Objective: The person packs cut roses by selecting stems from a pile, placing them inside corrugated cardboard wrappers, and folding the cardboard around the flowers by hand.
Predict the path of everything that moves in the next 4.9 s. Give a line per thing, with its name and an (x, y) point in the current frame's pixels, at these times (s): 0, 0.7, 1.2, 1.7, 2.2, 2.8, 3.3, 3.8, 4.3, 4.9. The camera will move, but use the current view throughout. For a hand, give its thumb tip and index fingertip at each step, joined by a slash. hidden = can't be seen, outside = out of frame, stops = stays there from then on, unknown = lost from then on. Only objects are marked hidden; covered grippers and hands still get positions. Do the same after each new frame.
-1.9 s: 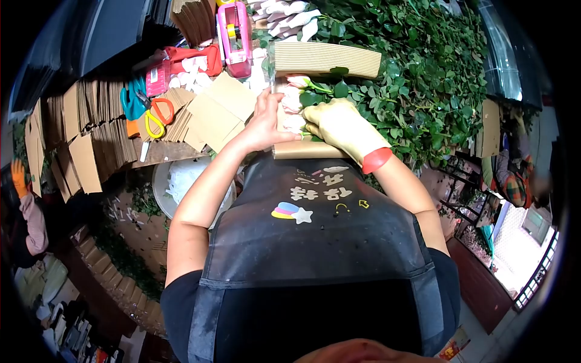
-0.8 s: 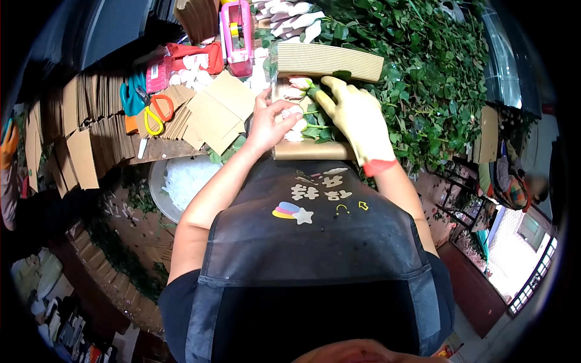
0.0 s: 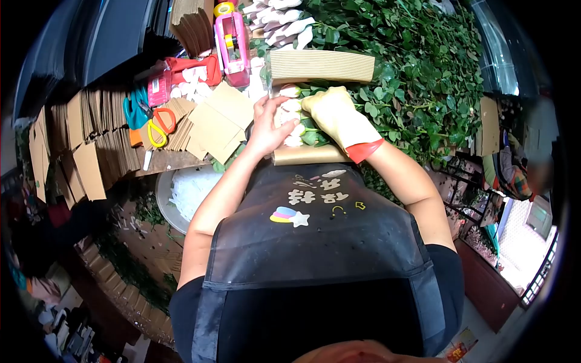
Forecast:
pale pink rose with leafy stem: (313, 93) (299, 93) (426, 94) (530, 189) hidden hidden hidden hidden hidden hidden
open pink rose with leafy stem: hidden hidden hidden hidden hidden outside (533, 151) (525, 191) (443, 155) (339, 94)
white mesh bud sleeve: hidden hidden hidden hidden hidden outside (503, 274) (453, 270) (391, 283) (414, 295)
left hand: (295, 124)/(284, 98) (298, 111)/(291, 102) (295, 110)/(289, 103) (286, 109)/(283, 100) (290, 112)/(285, 103) (294, 115)/(286, 105) (295, 115)/(284, 105) (294, 112)/(286, 102) stops
right hand: (313, 110)/(313, 107) (305, 100)/(311, 94) (440, 105)/(446, 95) (533, 213)/(537, 209) (386, 55)/(386, 54) (399, 22)/(392, 5) (505, 119)/(499, 91) (525, 163)/(524, 127) (469, 123)/(467, 107) (384, 96)/(382, 85)

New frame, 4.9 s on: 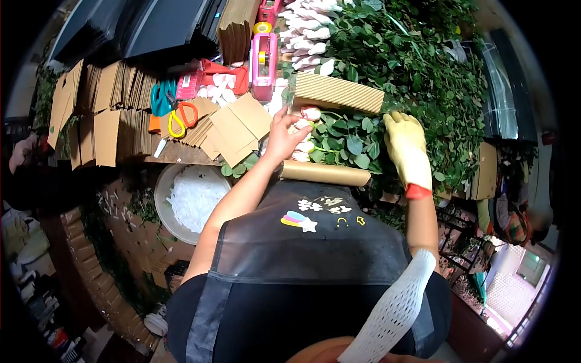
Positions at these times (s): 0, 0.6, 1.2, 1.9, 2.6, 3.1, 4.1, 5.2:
open pink rose with leafy stem: (350, 121) (320, 113) (317, 113) (363, 132) (478, 240) hidden hidden hidden
leafy rose with white sleeve: hidden hidden hidden hidden hidden hidden (359, 118) (326, 118)
left hand: (309, 130)/(299, 121) (312, 131)/(303, 120) (312, 131)/(303, 119) (310, 130)/(305, 119) (293, 126)/(292, 120) (297, 130)/(295, 121) (303, 134)/(299, 123) (303, 115)/(297, 114)
right hand: (389, 127)/(388, 117) (314, 117)/(322, 115) (318, 119)/(322, 112) (372, 124)/(369, 114) (465, 250)/(472, 245) (386, 104)/(386, 101) (390, 114)/(388, 113) (326, 121)/(326, 117)

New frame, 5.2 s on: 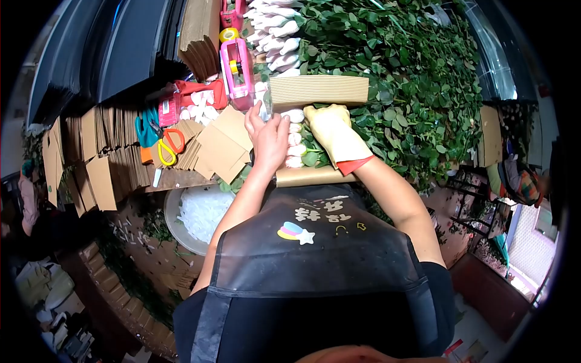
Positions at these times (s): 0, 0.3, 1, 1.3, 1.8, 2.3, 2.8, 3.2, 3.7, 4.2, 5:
leafy rose with white sleeve: (313, 115) (310, 117) (304, 116) (293, 116) (327, 118) (327, 118) (327, 118) hidden hidden hidden hidden
corrugated cardboard wrapper: (319, 131) (319, 131) (319, 131) (319, 131) (319, 131) (322, 136) (323, 144) (319, 136) (320, 130) stops
small flat cardboard sheet: (234, 128) (234, 128) (234, 128) (234, 128) (234, 128) (234, 128) (234, 128) (234, 128) (234, 128) (230, 128) (303, 137)
left hand: (287, 120)/(281, 119) (281, 125)/(282, 132) (295, 130)/(281, 125) (294, 130)/(279, 112) (297, 131)/(287, 114) (294, 131)/(287, 112) (297, 130)/(289, 113) (266, 125)/(264, 118) (313, 149)/(314, 117) (310, 142)/(317, 117) (293, 145)/(295, 124)
right hand: (313, 120)/(313, 115) (309, 121)/(312, 117) (307, 122)/(308, 116) (300, 117)/(303, 116) (362, 186)/(370, 194) (390, 183)/(378, 199) (423, 188)/(378, 192) (323, 146)/(328, 130) (323, 152)/(333, 148) (233, 133)/(235, 116) (312, 139)/(319, 145)

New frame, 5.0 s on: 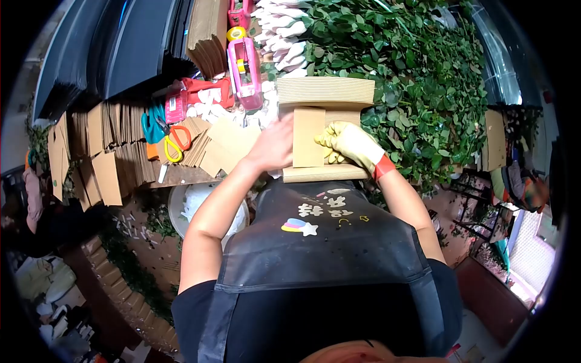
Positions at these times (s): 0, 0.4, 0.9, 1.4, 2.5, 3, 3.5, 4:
leafy rose with white sleeve: hidden hidden hidden (352, 69) (350, 155) stops
left hand: (298, 145)/(301, 124) (303, 152)/(306, 144) (303, 155)/(306, 144) (302, 155)/(305, 145) (304, 167)/(308, 154) stops
right hand: (317, 139)/(324, 145) (320, 141)/(329, 142) (374, 98)/(378, 99) (373, 73)/(373, 62) (386, 163)/(381, 152) (404, 140)/(398, 133) (379, 62)/(375, 60) (384, 81)/(380, 74)

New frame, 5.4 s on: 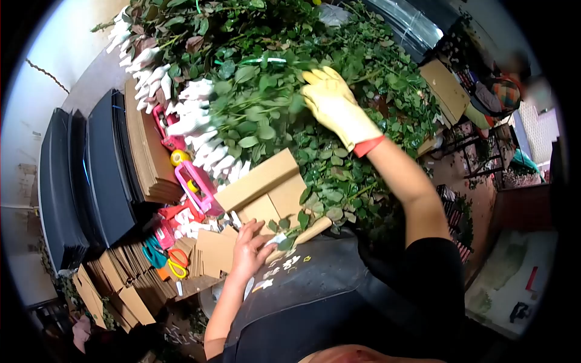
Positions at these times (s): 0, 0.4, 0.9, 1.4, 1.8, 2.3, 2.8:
leafy rose with white sleeve: (265, 109) (302, 171) (313, 207) stops
leafy rose with white sleeve: hidden hidden hidden (274, 130) (261, 124) (262, 128) (278, 118)
right hand: (309, 96)/(307, 92) (363, 136)/(352, 132) (318, 136)/(306, 119) (305, 128)/(290, 115) (299, 103)/(298, 100) (303, 107)/(291, 105) (317, 91)/(309, 93)

